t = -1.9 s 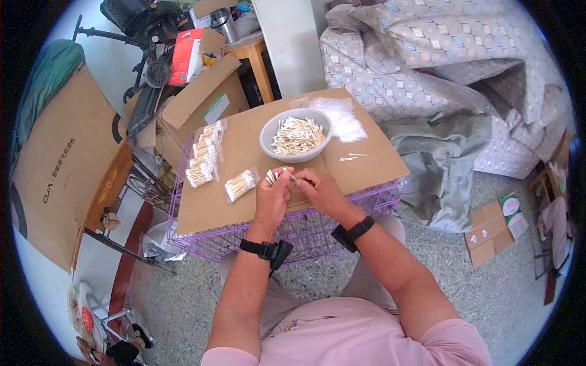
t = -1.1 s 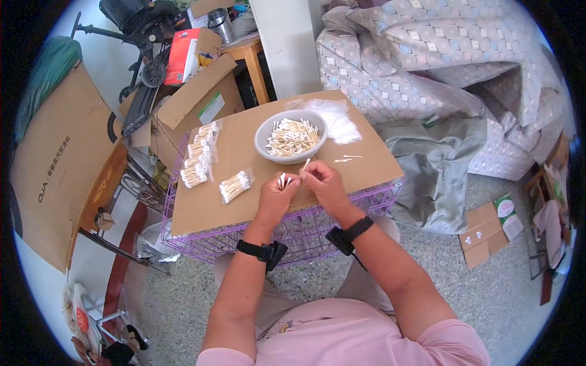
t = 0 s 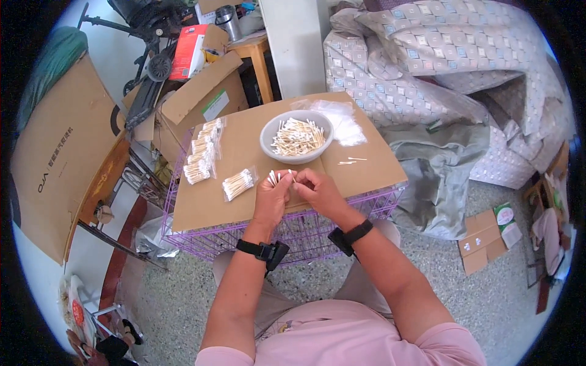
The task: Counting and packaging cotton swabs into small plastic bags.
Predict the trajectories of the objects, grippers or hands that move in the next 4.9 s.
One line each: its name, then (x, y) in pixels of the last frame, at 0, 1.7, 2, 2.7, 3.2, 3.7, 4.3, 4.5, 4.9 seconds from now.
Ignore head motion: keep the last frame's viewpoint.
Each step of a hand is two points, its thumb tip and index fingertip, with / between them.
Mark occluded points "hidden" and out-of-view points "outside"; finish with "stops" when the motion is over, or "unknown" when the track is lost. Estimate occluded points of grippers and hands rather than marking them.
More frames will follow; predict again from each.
small bunch of cotton swabs: (274, 178) (268, 180) (284, 173) (285, 173) (300, 214) (306, 256) (301, 260) (303, 257) (307, 259)
left hand: (289, 175)/(294, 175) (284, 174)/(287, 175) (292, 174)/(301, 171) (292, 172)/(301, 173) (305, 207)/(315, 215) (310, 254)/(321, 256) (312, 261)/(318, 268) (312, 260)/(316, 268) (316, 266)/(317, 274)
right hand: (296, 187)/(298, 184) (292, 188)/(293, 183) (300, 186)/(301, 183) (302, 184)/(303, 183) (320, 183)/(302, 175) (304, 239)/(286, 241) (300, 255)/(290, 250) (306, 256)/(300, 245) (302, 263)/(301, 258)

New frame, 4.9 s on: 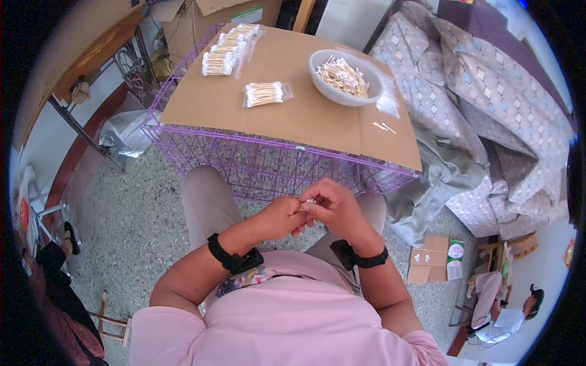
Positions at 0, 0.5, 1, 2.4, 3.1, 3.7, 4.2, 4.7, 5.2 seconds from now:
small bunch of cotton swabs: (308, 204) (305, 205) (309, 196) (308, 155) (328, 128) stops
small clear bag of cotton swabs: (266, 93) (266, 93) (266, 93) (266, 93) (281, 120) (287, 123) (291, 126) (300, 124) (292, 128)
left hand: (313, 215)/(308, 224) (302, 198)/(310, 207) (302, 200)/(308, 209) (298, 156)/(303, 158) (266, 123)/(275, 112) (279, 150)/(290, 107) (281, 159)/(295, 111) (297, 123)/(314, 107) (309, 120)/(311, 120)
right hand: (305, 207)/(306, 201) (318, 193)/(318, 192) (316, 191)/(314, 191) (322, 151)/(317, 150) (341, 127)/(337, 127) stops

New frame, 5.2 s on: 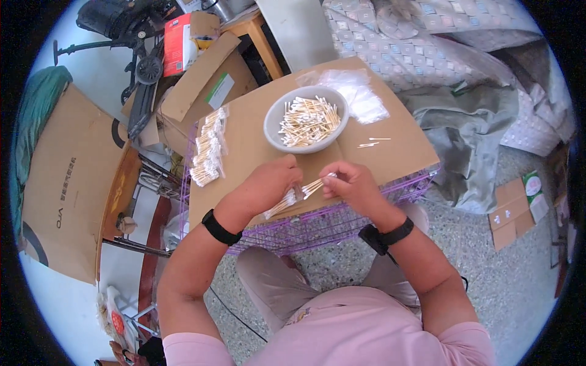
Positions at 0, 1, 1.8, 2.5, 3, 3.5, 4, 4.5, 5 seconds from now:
small bunch of cotton swabs: (316, 185) (309, 183) (308, 186) (311, 184) (310, 185) (310, 186) (309, 184) (307, 185) (301, 185)
left hand: (294, 184)/(296, 184) (295, 180)/(295, 176) (289, 203)/(286, 191) (291, 189)/(300, 177) (296, 186)/(296, 183) (298, 188)/(296, 186) (301, 183)/(300, 180) (301, 179)/(300, 176) (294, 180)/(293, 176)
right hand: (324, 178)/(322, 178) (318, 178)/(314, 176) (318, 178)/(315, 177) (319, 177)/(317, 176) (318, 178)/(316, 178) (318, 178)/(316, 177) (317, 176)/(315, 176) (311, 182)/(310, 180) (325, 183)/(321, 169)

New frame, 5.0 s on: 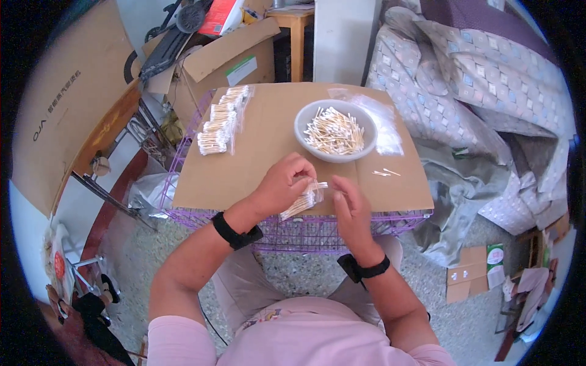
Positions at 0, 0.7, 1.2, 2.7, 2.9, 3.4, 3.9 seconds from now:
small clear bag of cotton swabs: (299, 203) (298, 205) (293, 202) (292, 205) (291, 205) (290, 205) (286, 202)
left hand: (309, 181)/(309, 177) (307, 180)/(310, 175) (262, 185)/(271, 173) (257, 191)/(268, 168) (257, 193)/(267, 170) (279, 218)/(274, 203) (280, 219)/(277, 211)
right hand: (336, 194)/(336, 180) (316, 216)/(320, 185) unknown

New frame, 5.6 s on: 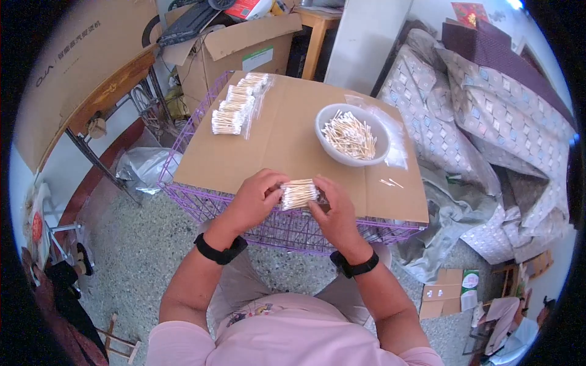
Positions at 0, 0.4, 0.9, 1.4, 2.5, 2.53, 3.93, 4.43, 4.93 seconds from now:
small clear bag of cotton swabs: (299, 193) (300, 193) (299, 191) (300, 192) (307, 191) (307, 191) (312, 191) (311, 191) (306, 182)
left hand: (281, 193)/(285, 181) (285, 192)/(286, 182) (284, 186)/(283, 180) (285, 188)/(284, 183) (293, 200)/(294, 189) (294, 203)/(296, 191) (303, 208)/(309, 193) (301, 206)/(309, 191) (298, 195)/(303, 183)
right hand: (313, 204)/(318, 181) (312, 204)/(318, 181) (312, 205)/(315, 183) (311, 206)/(309, 197) (338, 205)/(343, 196) (336, 207)/(342, 197) (330, 200)/(334, 199) (329, 199)/(331, 198) (321, 194)/(324, 191)

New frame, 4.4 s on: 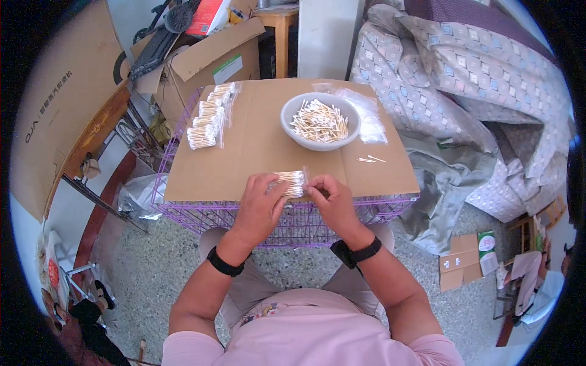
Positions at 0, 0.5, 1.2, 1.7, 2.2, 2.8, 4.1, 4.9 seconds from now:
small clear bag of cotton swabs: (288, 184) (282, 177) (259, 160) stops
single cotton swab: hidden hidden hidden hidden (336, 107) (319, 160) (317, 165) (314, 166)
left hand: (283, 201)/(287, 184) (279, 191)/(281, 178) (304, 183)/(306, 172) (315, 176)/(318, 172) (317, 176)/(320, 174) (311, 169)/(313, 168) (307, 164)/(311, 161) (302, 162)/(308, 159)
right hand: (311, 189)/(312, 187) (301, 186)/(304, 181) (342, 147)/(340, 139) (332, 125)/(330, 113) (333, 108)/(333, 109) (333, 163)/(330, 161) (324, 170)/(325, 166) (322, 171)/(324, 168)

